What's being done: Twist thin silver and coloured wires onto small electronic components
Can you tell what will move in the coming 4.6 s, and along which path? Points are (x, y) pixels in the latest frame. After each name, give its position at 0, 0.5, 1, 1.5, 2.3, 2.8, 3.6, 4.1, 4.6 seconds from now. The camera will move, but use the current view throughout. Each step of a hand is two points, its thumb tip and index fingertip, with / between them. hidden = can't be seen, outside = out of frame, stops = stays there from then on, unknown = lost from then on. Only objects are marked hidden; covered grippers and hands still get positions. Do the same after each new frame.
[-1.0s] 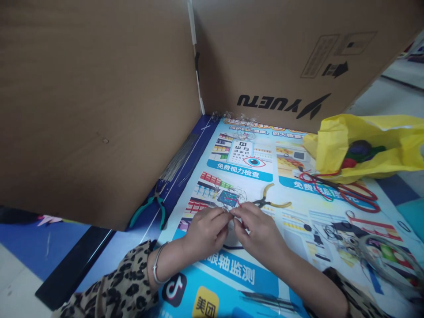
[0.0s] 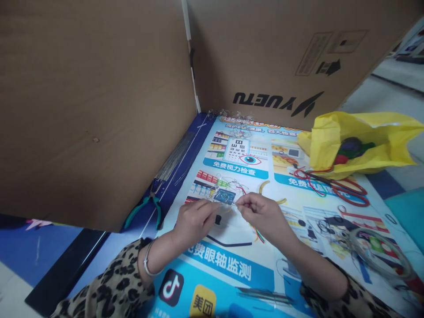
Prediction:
small twisted silver wire piece: (228, 207) (227, 199) (231, 202) (235, 204) (232, 199) (236, 194) (237, 196) stops
left hand: (214, 212)/(220, 207) (217, 200)/(221, 199) (227, 207)/(228, 200) (237, 209)/(241, 205) (227, 196)/(233, 199) (226, 192)/(229, 198) (231, 197)/(232, 207) (234, 199)/(237, 204) (236, 201)/(240, 203)
right hand: (240, 208)/(236, 207) (239, 205)/(236, 204) (239, 204)/(237, 203) (240, 210)/(233, 213) (246, 204)/(234, 200) (251, 199)/(243, 197) (247, 196)/(243, 198) (245, 196)/(239, 197) (245, 195)/(240, 195)

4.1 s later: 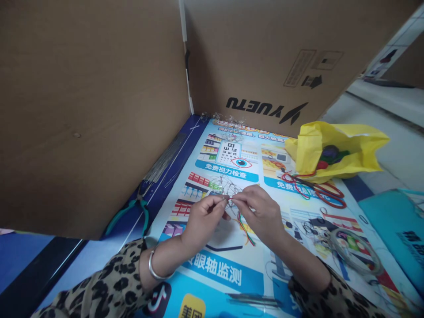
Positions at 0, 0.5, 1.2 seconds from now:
left hand: (227, 201)/(229, 207) (228, 204)/(232, 206) (215, 203)/(224, 201)

